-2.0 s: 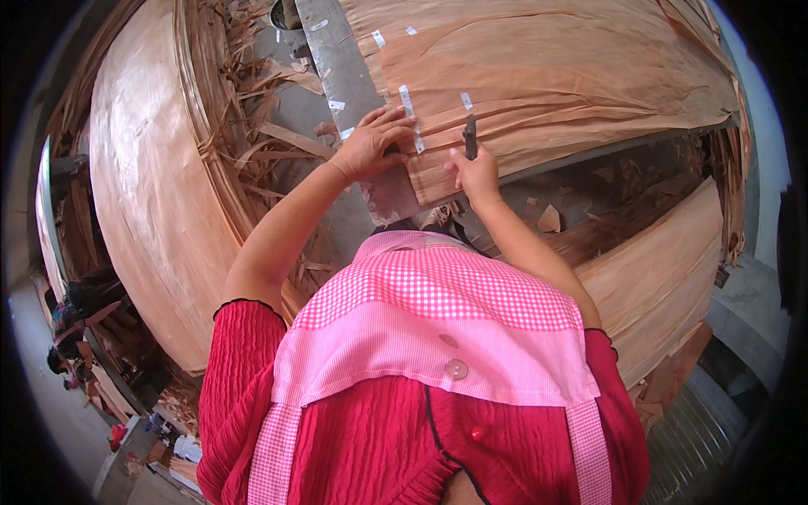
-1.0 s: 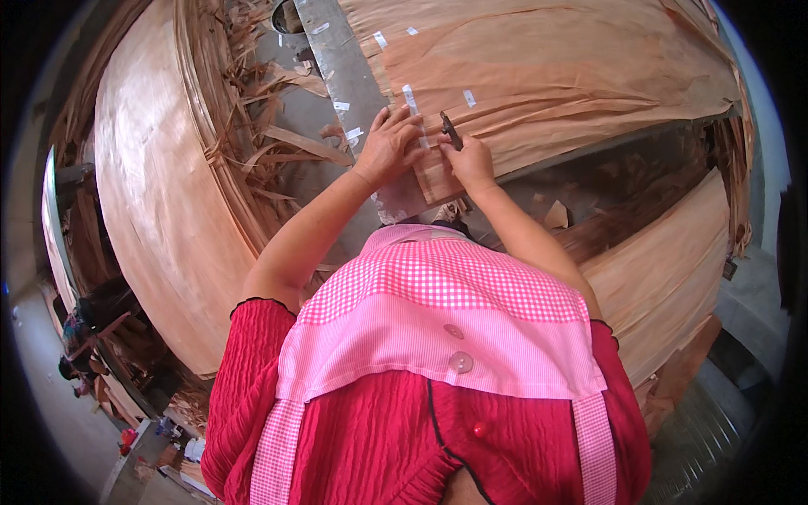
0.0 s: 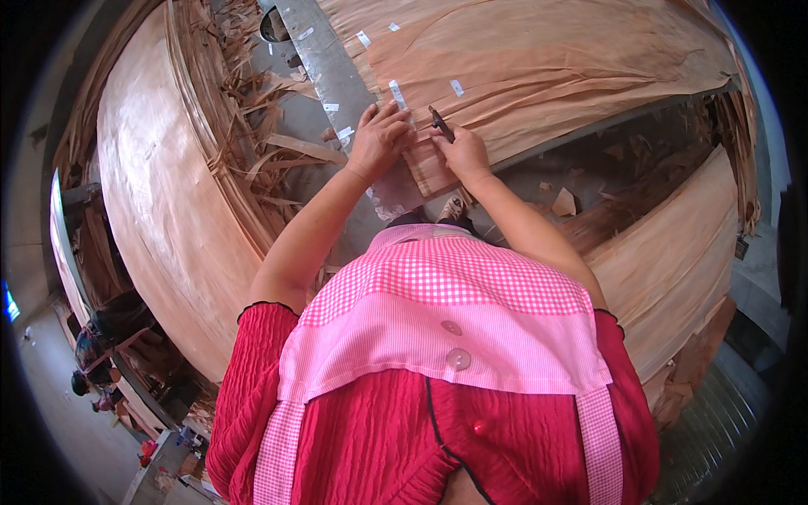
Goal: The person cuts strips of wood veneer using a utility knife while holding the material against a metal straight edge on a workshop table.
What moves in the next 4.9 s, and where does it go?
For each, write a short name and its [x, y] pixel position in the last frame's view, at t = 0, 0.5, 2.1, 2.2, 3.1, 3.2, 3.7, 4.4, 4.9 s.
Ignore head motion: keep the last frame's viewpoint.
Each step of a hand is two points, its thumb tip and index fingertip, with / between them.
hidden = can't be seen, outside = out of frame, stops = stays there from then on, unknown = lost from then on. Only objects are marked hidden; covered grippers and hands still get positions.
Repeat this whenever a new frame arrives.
black utility knife: [443, 126] [441, 127] hidden hidden [555, 84] [576, 75] [410, 41] [462, 84] [398, 76]
left hand: [407, 134]/[408, 126] [407, 155]/[413, 134] [405, 157]/[393, 131] [404, 157]/[393, 131] [433, 104]/[415, 85] [436, 102]/[415, 84] [439, 102]/[415, 89] [446, 110]/[434, 103] [445, 101]/[418, 88]
right hand: [434, 134]/[436, 132] [436, 138]/[439, 137] [424, 135]/[406, 131] [424, 136]/[405, 132] [565, 84]/[550, 77] [584, 74]/[571, 67] [419, 54]/[420, 41] [458, 78]/[450, 77] [411, 72]/[395, 70]

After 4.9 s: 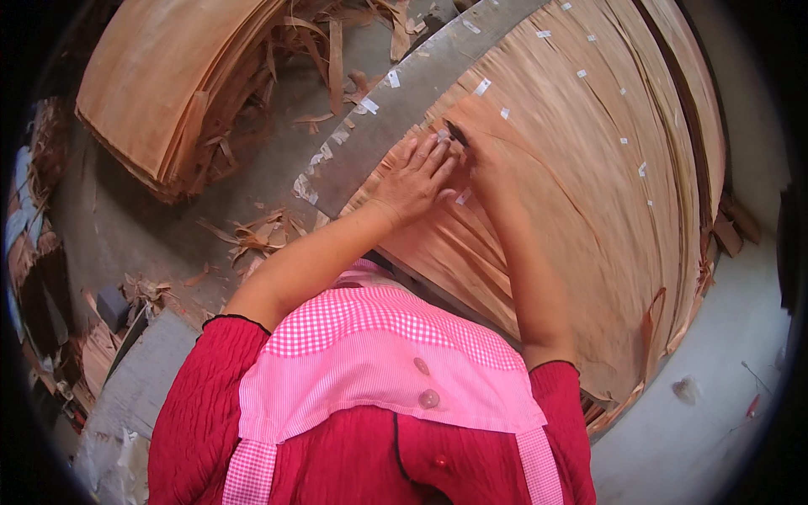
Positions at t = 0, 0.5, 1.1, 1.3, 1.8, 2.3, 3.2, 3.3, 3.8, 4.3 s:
black utility knife: [457, 135] [489, 183] [526, 292] [541, 299] [607, 257] [526, 295] [485, 367] [471, 355] [445, 302] [495, 269]
long reddish veneer strip: [537, 234] [537, 234] [537, 234] [546, 289] [657, 337] [637, 319] stops
curved reddish veneer patch: [452, 215] [452, 215] [452, 215] [452, 215] [452, 215] [452, 215] [435, 246] [431, 233] [390, 214] [428, 196]
pale veneer offcut: hidden hidden hidden hidden hidden hidden hidden hidden [432, 156] [355, 65]
left hand: [449, 191]/[452, 160] [444, 184]/[452, 150] [440, 174]/[449, 143] [437, 169]/[444, 139] [438, 181]/[448, 142] [436, 175]/[449, 141] [410, 172]/[443, 164] [419, 164]/[441, 162] [384, 94]/[390, 100] [369, 42]/[389, 27]
right hand: [466, 148]/[463, 131] [495, 206]/[498, 181] [514, 297]/[537, 284] [538, 299]/[549, 287] [601, 259]/[603, 250] [517, 295]/[521, 286] [465, 353]/[470, 351] [456, 340]/[465, 332] [447, 300]/[452, 291] [471, 262]/[475, 264]

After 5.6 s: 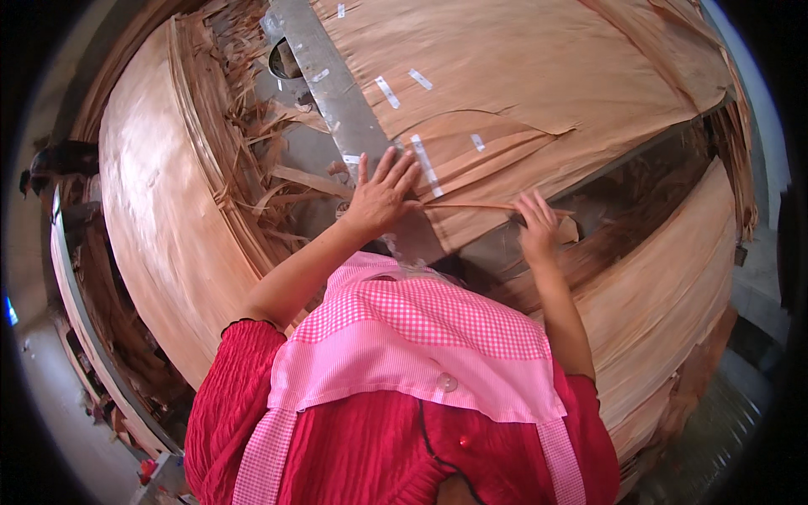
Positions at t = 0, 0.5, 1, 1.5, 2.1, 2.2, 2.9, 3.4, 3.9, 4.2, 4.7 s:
black utility knife: [520, 218] [533, 230] [455, 149] [288, 62] [334, 168] hidden hidden hidden [289, 177] [397, 298] [486, 242]
white paper tape strip: hidden [268, 59] [281, 47] [241, 27] [253, 103] [222, 95] [283, 58] [245, 43] [273, 143] [386, 286] [480, 295]
thin veneer sliver: [473, 206] [516, 219] stops
right hand: [527, 219]/[520, 200] [516, 218]/[528, 202] [429, 145]/[436, 137] [269, 60]/[280, 67] [325, 171]/[341, 166] [275, 115]/[289, 101] [296, 93]/[310, 78] [294, 97]/[307, 79] [277, 183]/[288, 155] [389, 298]/[390, 292] [486, 247]/[487, 240]

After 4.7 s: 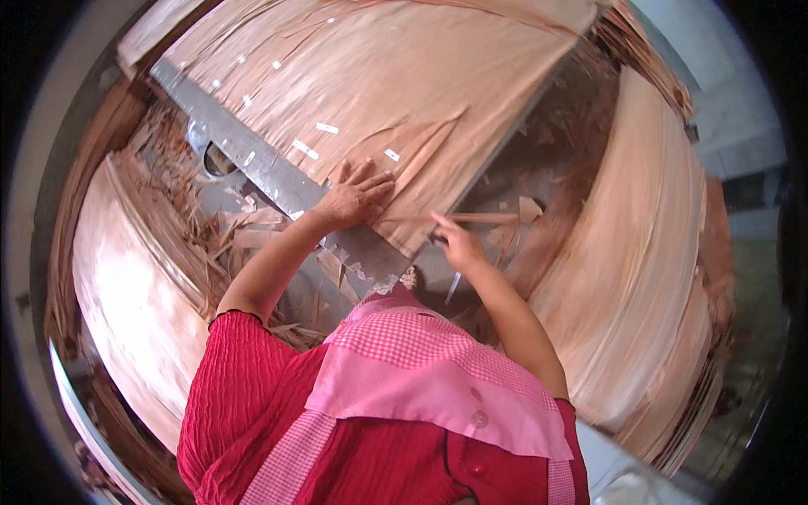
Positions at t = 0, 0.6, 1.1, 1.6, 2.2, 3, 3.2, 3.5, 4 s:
black utility knife: [439, 237] [454, 119] [467, 122] [480, 136] [473, 130] [460, 128] [457, 124] [409, 119] [462, 153]
curved reddish veneer patch: [398, 154] [391, 154] [387, 163] [387, 161] [382, 167] stops
white paper tape strip: [453, 280] [472, 160] [465, 140] [472, 148] [468, 150] [453, 144] [452, 144] [434, 157] [459, 171]
left hand: [379, 210]/[392, 183] [376, 214]/[389, 191] [446, 170]/[427, 141] [440, 173]/[426, 146] [446, 172]/[431, 143] [391, 149]/[380, 131] [393, 150]/[385, 133] [404, 144]/[394, 129] [375, 151]/[371, 136]
right hand: [442, 242]/[440, 236] [443, 127]/[434, 122] [451, 115]/[442, 120] [465, 136]/[458, 141] [458, 131]/[450, 135] [443, 125]/[432, 128] [441, 130]/[433, 134] [400, 136]/[401, 145] [449, 164]/[444, 169]

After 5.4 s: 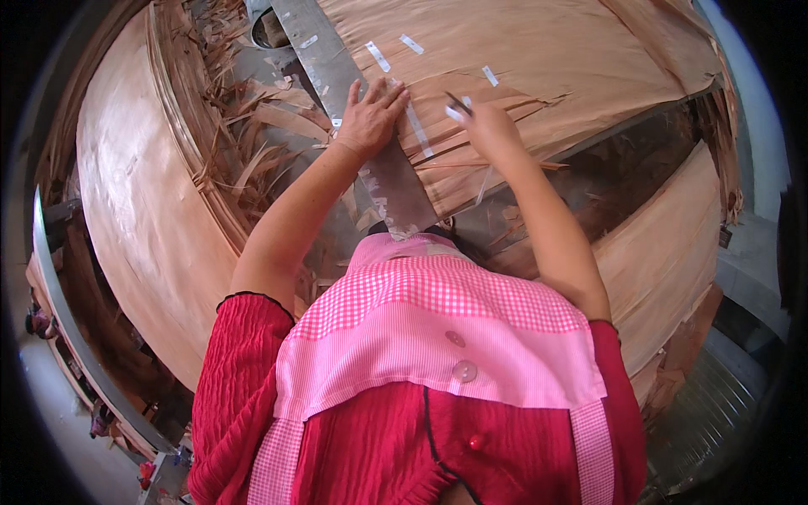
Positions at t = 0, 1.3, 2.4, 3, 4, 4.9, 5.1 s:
black utility knife: [461, 106] [459, 146] [560, 231] [526, 121] [618, 55] [682, 49] [676, 32]
long reddish veneer strip: [644, 32] [644, 32] [644, 32] [644, 32] [644, 32] [704, 31] [673, 10]
white paper tape strip: [484, 179] [458, 192] [548, 232] [530, 148] [628, 66] [664, 109] [664, 109]
thin veneer sliver: [486, 165] [486, 165] [563, 223] hidden hidden hidden hidden
left hand: [388, 115]/[407, 94] [421, 170]/[435, 147] [474, 159]/[483, 134] [508, 152]/[505, 110] [571, 63]/[567, 41] outside outside
right hand: [461, 120]/[469, 119] [441, 154]/[438, 163] [552, 241]/[553, 239] [510, 129]/[507, 136] [624, 64]/[621, 62] [681, 48]/[676, 40] [674, 31]/[671, 21]

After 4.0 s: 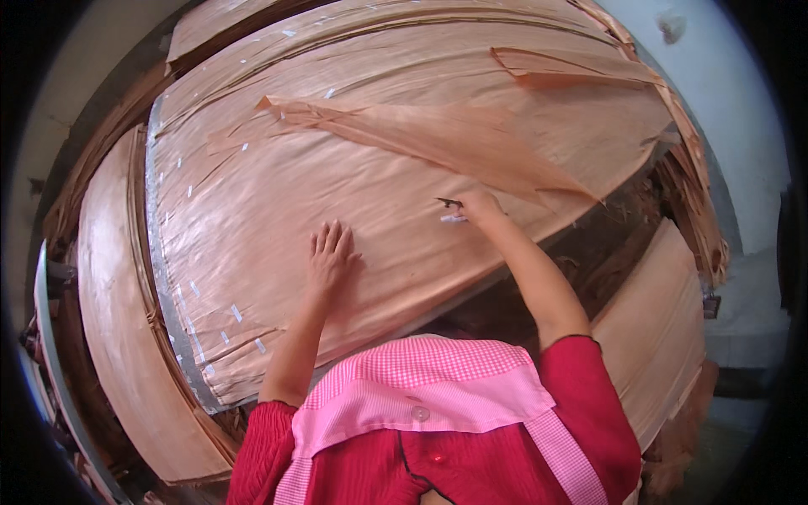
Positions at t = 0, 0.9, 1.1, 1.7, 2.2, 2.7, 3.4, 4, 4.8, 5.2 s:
black utility knife: [451, 202] [556, 140] [513, 128] [478, 196] [327, 307] [292, 329] [403, 246] [272, 331] [405, 277] [412, 262]
long reddish veneer strip: [436, 136] [402, 148] [369, 121] [355, 297] [342, 302] [351, 294] [365, 296] [341, 301] [388, 274] [376, 274]
white paper tape strip: [452, 218] [517, 256] [517, 256] [517, 256] [517, 256] [517, 256] [517, 256] [517, 256] [517, 256] hidden
left hand: [354, 253]/[345, 228] [346, 145]/[346, 141] [202, 160]/[191, 151] [353, 329]/[349, 311] [276, 339]/[261, 328] [282, 332]/[265, 324] [299, 324]/[265, 324] [299, 324]/[249, 333] [297, 332]/[295, 321] [300, 329]/[296, 318]
right hand: [460, 210]/[458, 208] [555, 140]/[544, 131] [510, 127]/[497, 115] [475, 204]/[470, 196] [333, 312]/[329, 301] [311, 332]/[294, 322] [417, 234]/[393, 241] [282, 329]/[273, 325] [420, 283]/[400, 263] [422, 253]/[418, 252]

